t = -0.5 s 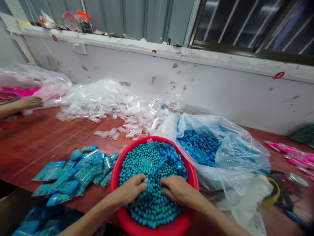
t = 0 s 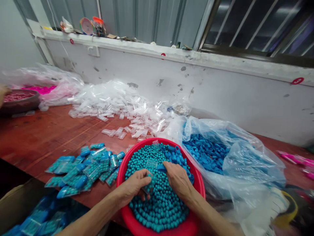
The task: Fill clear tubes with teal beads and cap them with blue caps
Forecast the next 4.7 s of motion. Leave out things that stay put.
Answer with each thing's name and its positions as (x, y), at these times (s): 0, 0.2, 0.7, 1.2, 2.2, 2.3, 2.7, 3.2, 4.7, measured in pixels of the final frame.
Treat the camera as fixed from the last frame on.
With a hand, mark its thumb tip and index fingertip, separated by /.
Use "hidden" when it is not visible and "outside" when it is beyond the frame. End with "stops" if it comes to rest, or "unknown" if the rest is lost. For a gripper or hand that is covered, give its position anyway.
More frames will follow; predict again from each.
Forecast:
clear plastic tube: (148, 180) (149, 183) (152, 183) (152, 187) (156, 185) (155, 186) (149, 183) (115, 162) hidden
blue cap: (161, 168) (154, 180) (156, 174) (156, 177) (157, 174) (157, 176) (151, 175) (120, 157) hidden
clear plastic tube: (152, 163) (152, 163) (152, 163) (152, 163) (152, 163) (152, 163) (152, 163) (152, 162) (152, 179)
left hand: (155, 178)/(152, 180) (156, 175)/(154, 179) (158, 178)/(158, 175) (158, 181)/(157, 172) (159, 179)/(160, 170) (159, 179)/(160, 172) (150, 176)/(153, 172) (123, 159)/(124, 151) (154, 182)/(155, 178)
right hand: (167, 172)/(163, 172) (161, 184)/(152, 177) (162, 179)/(155, 171) (161, 179)/(156, 183) (149, 198)/(154, 169) (150, 196)/(154, 171) (150, 200)/(151, 171) (150, 168)/(150, 162) (157, 185)/(153, 183)

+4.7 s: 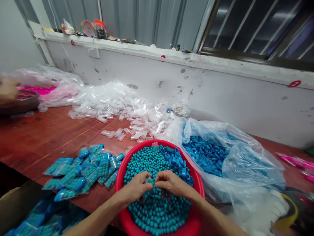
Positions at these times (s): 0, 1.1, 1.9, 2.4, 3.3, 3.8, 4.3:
clear plastic tube: (151, 182) (147, 177) (150, 188) (152, 184) (116, 169) hidden hidden
blue cap: hidden (153, 169) (155, 180) (157, 177) (123, 164) hidden hidden
clear plastic tube: hidden (148, 159) (148, 159) (148, 159) (148, 159) (150, 168) (153, 189)
left hand: (153, 184)/(154, 180) (152, 173)/(152, 172) (155, 181)/(155, 175) (156, 183)/(156, 168) (123, 166)/(125, 158) (138, 170)/(141, 163) (143, 193)/(154, 186)
right hand: (157, 188)/(152, 185) (156, 173)/(151, 171) (161, 188)/(155, 185) (155, 187)/(154, 168) (152, 174)/(150, 163) (149, 176)/(148, 169) (151, 187)/(155, 187)

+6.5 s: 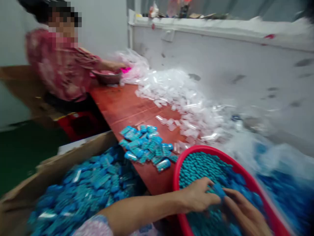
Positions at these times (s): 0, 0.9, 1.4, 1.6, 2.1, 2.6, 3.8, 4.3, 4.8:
clear plastic tube: (212, 195) (217, 199) (220, 199) (213, 193) (202, 188) (211, 203) hidden hidden (123, 180)
blue cap: (219, 191) (236, 204) (228, 197) (220, 189) (207, 184) (214, 194) hidden hidden (127, 172)
left hand: (223, 204)/(223, 196) (221, 205)/(225, 193) (223, 207)/(228, 195) (217, 200)/(220, 184) (211, 188)/(210, 181) (224, 200)/(218, 193) unknown
right hand: (225, 199)/(219, 192) (232, 207)/(227, 198) (233, 201)/(221, 196) (223, 199)/(214, 188) (214, 193)/(203, 182) (223, 210)/(209, 191) unknown

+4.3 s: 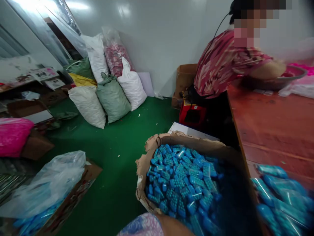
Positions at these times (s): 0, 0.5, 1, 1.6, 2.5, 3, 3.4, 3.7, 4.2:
pile of capped bead-filled tubes: (287, 200) (287, 200) outside (257, 209) hidden hidden hidden hidden hidden
capped bead-filled tube: hidden hidden hidden outside (267, 225) hidden hidden hidden hidden

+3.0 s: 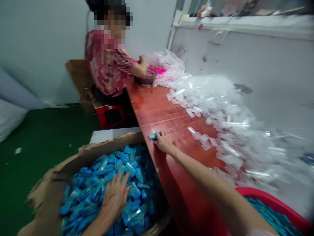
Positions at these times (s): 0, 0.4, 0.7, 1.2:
left hand: (126, 184)/(128, 174) (155, 177)/(155, 166) (214, 198)/(220, 194) (239, 208)/(255, 207)
right hand: (154, 142)/(153, 132) (166, 161)/(161, 152) (263, 211)/(256, 208) outside/(267, 234)

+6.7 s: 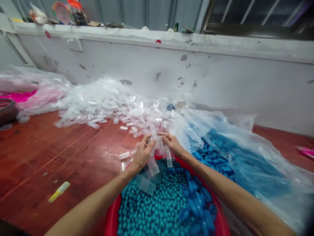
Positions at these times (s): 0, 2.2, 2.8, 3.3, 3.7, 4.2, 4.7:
handful of empty clear tubes: (156, 149) hidden (158, 174) stops
clear plastic tube: hidden hidden (156, 186) (157, 194) (157, 196) (160, 211) (164, 207)

